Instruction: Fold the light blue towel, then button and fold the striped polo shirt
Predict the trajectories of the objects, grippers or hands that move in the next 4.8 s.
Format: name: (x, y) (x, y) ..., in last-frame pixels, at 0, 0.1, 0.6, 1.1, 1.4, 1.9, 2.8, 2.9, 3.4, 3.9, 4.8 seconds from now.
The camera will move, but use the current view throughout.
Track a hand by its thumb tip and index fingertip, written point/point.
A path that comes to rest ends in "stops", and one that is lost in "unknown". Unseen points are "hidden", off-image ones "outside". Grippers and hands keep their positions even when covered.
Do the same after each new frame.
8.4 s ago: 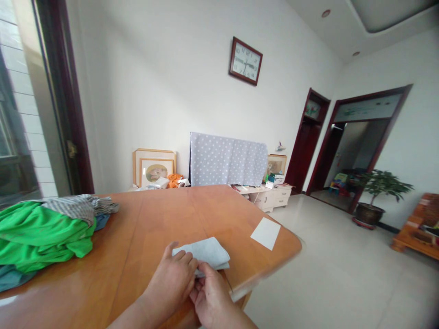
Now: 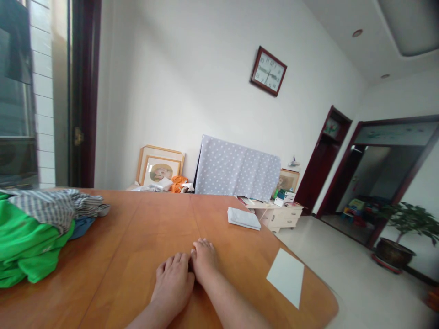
striped polo shirt: (58, 207) (58, 207) (58, 207) (58, 207) (58, 207) (58, 207) (58, 207) (58, 207) (67, 209) (87, 208) (114, 252)
left hand: (186, 275)/(191, 265) (186, 275)/(191, 265) (185, 276)/(190, 266) (185, 277)/(191, 267) (186, 278)/(191, 267) (184, 267)/(184, 257) (133, 242)/(126, 236) (119, 239)/(111, 233) (82, 225)/(73, 218) (108, 218)/(94, 204) unknown

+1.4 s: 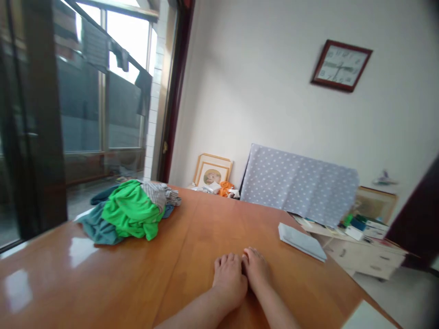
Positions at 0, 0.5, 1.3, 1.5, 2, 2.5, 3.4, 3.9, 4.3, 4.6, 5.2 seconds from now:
striped polo shirt: (160, 194) (160, 194) (160, 194) (160, 194) (160, 195) (169, 197) (183, 233) (192, 258) (198, 256) (206, 265) (208, 283)
left hand: (239, 277)/(243, 269) (236, 267)/(235, 256) (198, 229)/(193, 224) (190, 224)/(185, 218) (170, 208)/(166, 202) (184, 206)/(176, 194) unknown
right hand: (246, 257)/(242, 252) (246, 257)/(243, 253) (244, 255)/(242, 253) (244, 255)/(242, 253) (244, 255)/(243, 253) (244, 255)/(243, 253) (245, 255)/(242, 253) (243, 256)/(243, 252) (242, 255)/(241, 251) (241, 249)/(236, 249) (233, 257)/(231, 262)

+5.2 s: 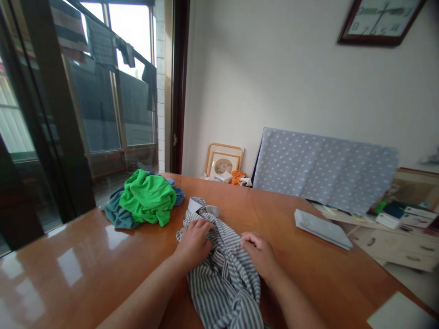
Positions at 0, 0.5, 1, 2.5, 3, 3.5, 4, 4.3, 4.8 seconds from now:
striped polo shirt: (221, 265) (234, 265) (234, 274) (232, 277) (229, 280) stops
left hand: (205, 243)/(215, 230) (207, 235)/(206, 240) (226, 255)/(223, 250) (217, 255)/(226, 252) (222, 257)/(227, 259) (224, 259)/(222, 268) (227, 267)/(228, 270) (231, 261)/(230, 263) (232, 262)/(230, 263)
right hand: (243, 242)/(242, 247) (276, 233)/(276, 239) (256, 239)/(255, 246) (251, 247)/(247, 249) (243, 268)/(241, 269) (241, 269)/(238, 269) (242, 270)/(238, 268) (239, 266)/(237, 265) (237, 263)/(239, 264)

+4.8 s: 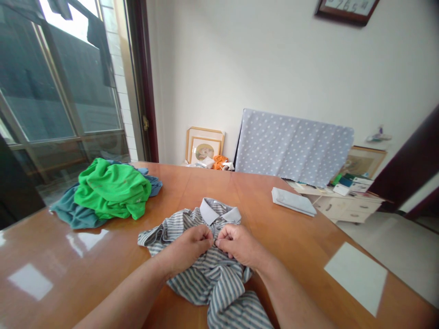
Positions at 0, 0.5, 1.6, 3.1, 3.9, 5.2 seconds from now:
striped polo shirt: (211, 263) (210, 264) (207, 243) (211, 261) (211, 263) (209, 267)
left hand: (213, 244)/(211, 246) (212, 245)/(212, 247) (209, 239)/(209, 241) (209, 242)/(216, 233) (214, 240)/(216, 237) (214, 241)/(215, 241)
right hand: (219, 244)/(220, 245) (221, 243)/(221, 246) (219, 241)/(218, 243) (218, 235)/(218, 237) (217, 232)/(219, 238) (218, 236)/(220, 239)

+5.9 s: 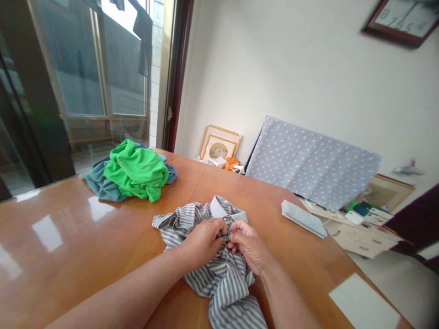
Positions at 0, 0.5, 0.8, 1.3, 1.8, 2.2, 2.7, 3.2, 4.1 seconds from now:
left hand: (221, 241)/(225, 239) (220, 236)/(223, 234) (220, 239)/(222, 232) (208, 232)/(213, 232) (216, 233)/(214, 239) (224, 229)/(218, 236) (225, 229)/(218, 235) (222, 232)/(219, 233) (225, 235)/(222, 238)
right hand: (230, 237)/(231, 232) (229, 240)/(231, 232) (230, 242)/(230, 232) (231, 239)/(231, 230) (220, 253)/(222, 244) (230, 234)/(227, 234) (224, 235)/(226, 238) (226, 233)/(227, 237) (227, 234)/(227, 238)

